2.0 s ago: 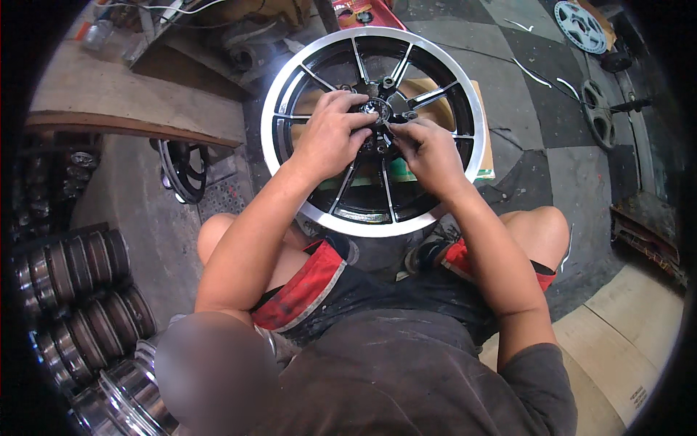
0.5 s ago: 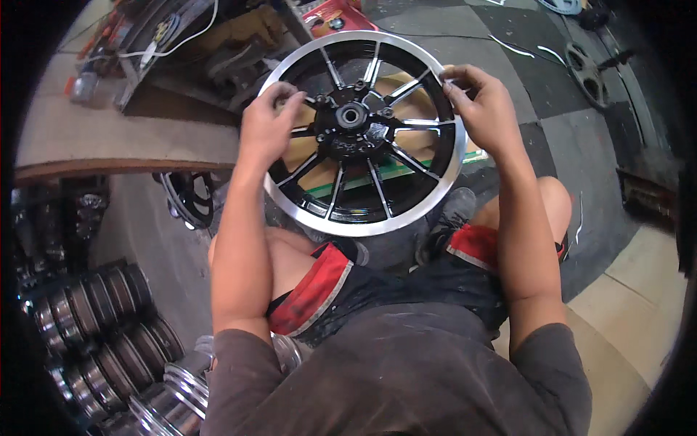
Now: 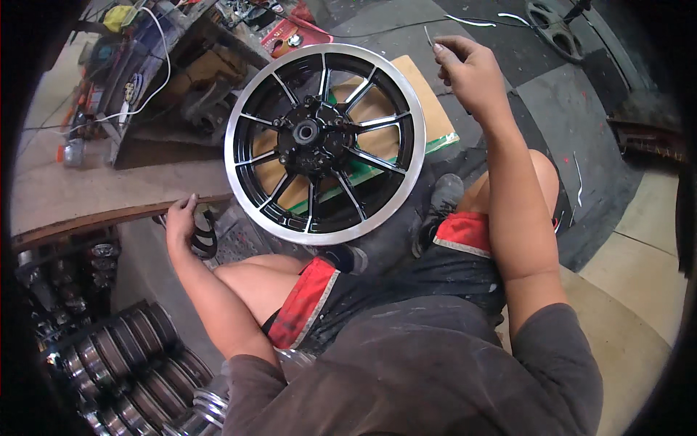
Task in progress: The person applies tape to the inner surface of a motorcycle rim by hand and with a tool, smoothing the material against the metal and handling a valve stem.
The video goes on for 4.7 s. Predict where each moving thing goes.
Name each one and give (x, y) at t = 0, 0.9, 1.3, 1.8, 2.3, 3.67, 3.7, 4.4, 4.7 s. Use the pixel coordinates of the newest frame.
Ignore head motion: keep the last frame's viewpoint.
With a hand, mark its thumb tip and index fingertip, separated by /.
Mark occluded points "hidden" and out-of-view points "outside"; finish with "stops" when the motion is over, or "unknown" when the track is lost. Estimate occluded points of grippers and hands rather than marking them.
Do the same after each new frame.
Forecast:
left hand: (191, 189)/(192, 193) (211, 144)/(230, 145) (236, 151)/(233, 152) (274, 148)/(230, 138) (275, 152)/(228, 138) (248, 155)/(234, 144) (246, 156)/(233, 144) (256, 156)/(244, 141) (321, 182)/(297, 183)
right hand: (435, 48)/(432, 45) (419, 89)/(431, 99) (429, 95)/(435, 102) (424, 97)/(432, 102) (423, 101)/(431, 105) (422, 96)/(430, 102) stops

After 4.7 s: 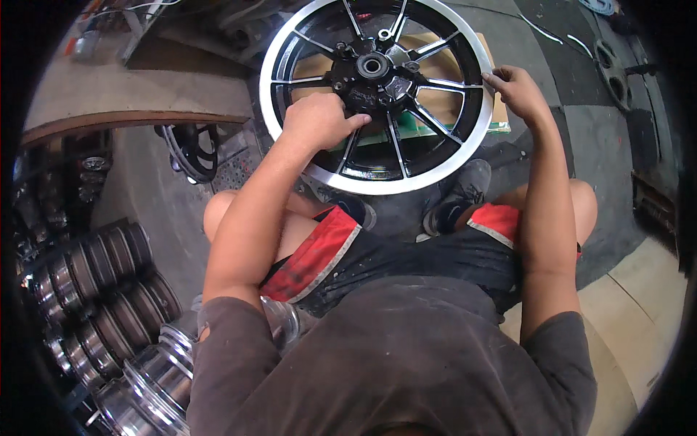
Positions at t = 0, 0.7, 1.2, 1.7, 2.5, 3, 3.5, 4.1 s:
black and silver spoked motorcycle wheel: (375, 84) (375, 85) (377, 84) outside (401, 72) (406, 82) (393, 77) (393, 77)
small thin blade tool: hidden hidden hidden hidden hidden hidden (524, 77) (550, 26)
left hand: (362, 126)/(332, 119) (271, 48)/(262, 51) (257, 46)/(277, 54) (160, 27)/outside (297, 86)/(318, 89) (258, 64)/(276, 68) (266, 53)/(262, 41) (315, 79)/(317, 64)
right hand: (483, 75)/(490, 82) (490, 64)/(490, 76) (491, 61)/(493, 75) (632, 57)/(621, 55) (531, 64)/(506, 56) (536, 64)/(515, 78) (534, 42)/(534, 35) (562, 10)/outside

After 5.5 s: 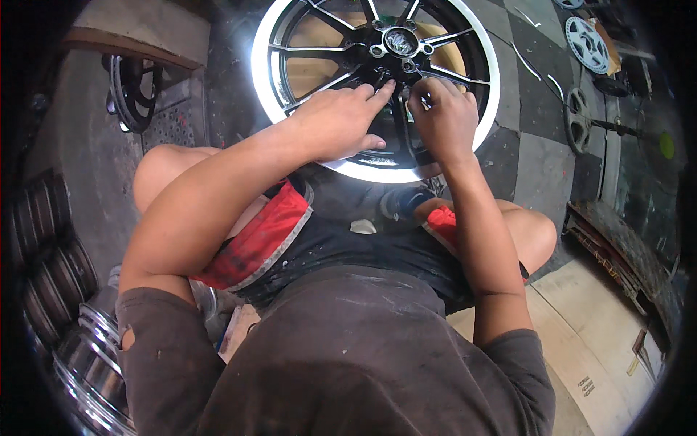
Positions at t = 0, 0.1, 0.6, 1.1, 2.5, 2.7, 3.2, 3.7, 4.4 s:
small thin blade tool: (409, 97) (409, 97) (408, 96) (410, 93) hidden (405, 97) hidden hidden (457, 132)
left hand: (378, 141)/(390, 82) (378, 141)/(389, 81) (378, 141)/(393, 84) (380, 141)/(392, 82) (390, 166)/(386, 124) (393, 147)/(382, 103) (393, 181)/(391, 143) (392, 190)/(399, 161) (410, 181)/(388, 131)
right hand: (413, 93)/(420, 94) (412, 93)/(420, 94) (410, 95)/(417, 94) (411, 94)/(419, 93) (420, 130)/(423, 125) (414, 106)/(416, 103) (421, 140)/(425, 142) (428, 162)/(431, 153) (459, 139)/(459, 131)

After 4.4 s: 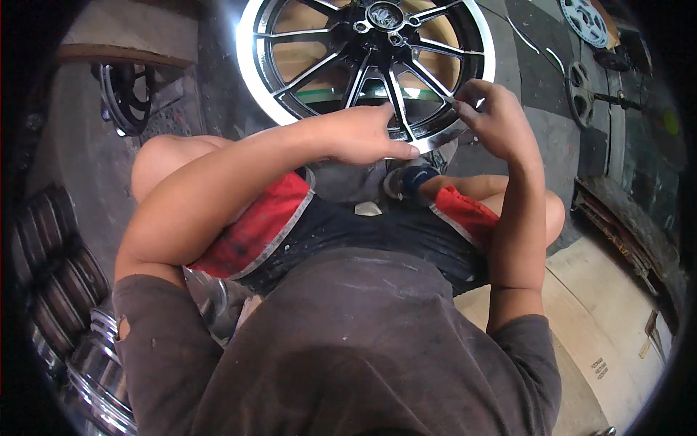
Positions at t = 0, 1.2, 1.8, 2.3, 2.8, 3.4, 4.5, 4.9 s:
small thin blade tool: (455, 104) (443, 103) (425, 154) (418, 156) (369, 152) (486, 141) (476, 109) (458, 132)
left hand: (409, 156)/(384, 107) (381, 178)/(389, 144) (351, 243)/(372, 208) (347, 249)/(370, 225) (341, 255)/(351, 236) (352, 169)/(362, 145) (355, 187)/(359, 166) (354, 195)/(362, 176)
right hand: (457, 111)/(457, 102) (443, 112)/(438, 100) (429, 154)/(429, 146) (427, 159)/(424, 150) (378, 158)/(379, 151) (472, 102)/(475, 96) (480, 113)/(485, 108) (456, 132)/(467, 133)

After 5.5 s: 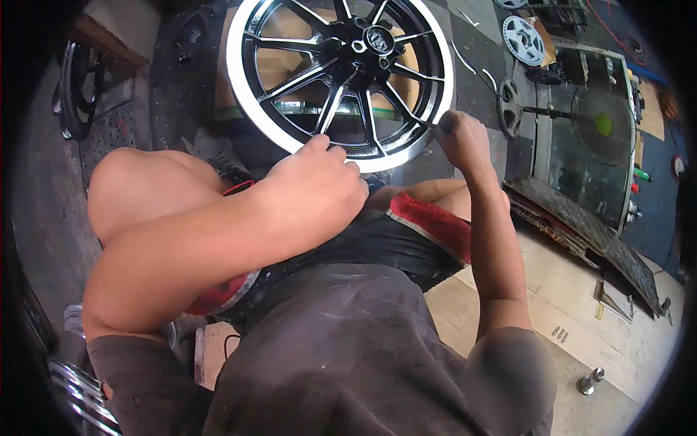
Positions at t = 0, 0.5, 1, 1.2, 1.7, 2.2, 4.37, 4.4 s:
small thin blade tool: (435, 129) (408, 152) (431, 120) (424, 127) (401, 108) (373, 88) (362, 96) (361, 98)
left hand: (329, 211)/(342, 189) (325, 217)/(338, 192) (341, 172)/(346, 162) (334, 165)/(333, 164) (250, 101)/(251, 102) (301, 164)/(313, 138) (310, 196)/(313, 167) (310, 196)/(313, 166)
right hand: (440, 130)/(446, 127) (409, 154)/(419, 150) (429, 122)/(431, 118) (424, 124)/(425, 120) (396, 125)/(398, 120) (373, 88)/(379, 87) (364, 103)/(370, 99) (365, 107)/(370, 103)

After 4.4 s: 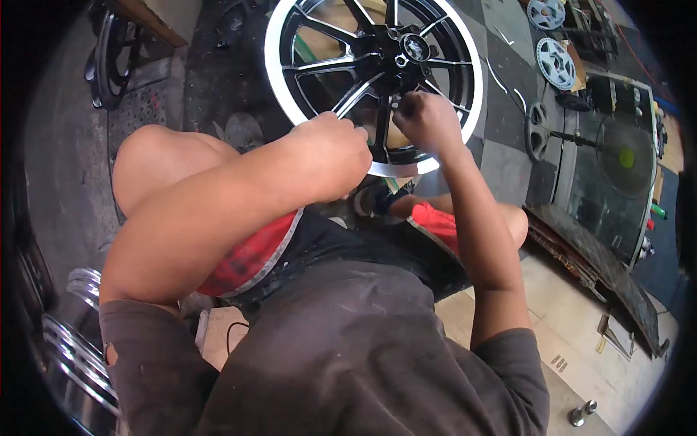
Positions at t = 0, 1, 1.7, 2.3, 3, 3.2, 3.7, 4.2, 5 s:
small thin blade tool: (395, 105) hidden (449, 111) (433, 98) (421, 88) (420, 89) (419, 88) (419, 88) hidden
left hand: (336, 194)/(342, 166) (335, 191)/(339, 164) (349, 201)/(363, 164) (402, 237)/(416, 203) (371, 219)/(386, 198) (367, 219)/(383, 197) (366, 219)/(381, 197) (362, 218)/(376, 197) (360, 216)/(376, 196)
right hand: (398, 115)/(404, 111) (395, 153)/(401, 149) (446, 118)/(446, 110) (432, 99)/(437, 97) (419, 90)/(426, 85) (419, 92)/(426, 88) (421, 91)/(427, 89) (419, 92)/(427, 88) (426, 112)/(430, 107)

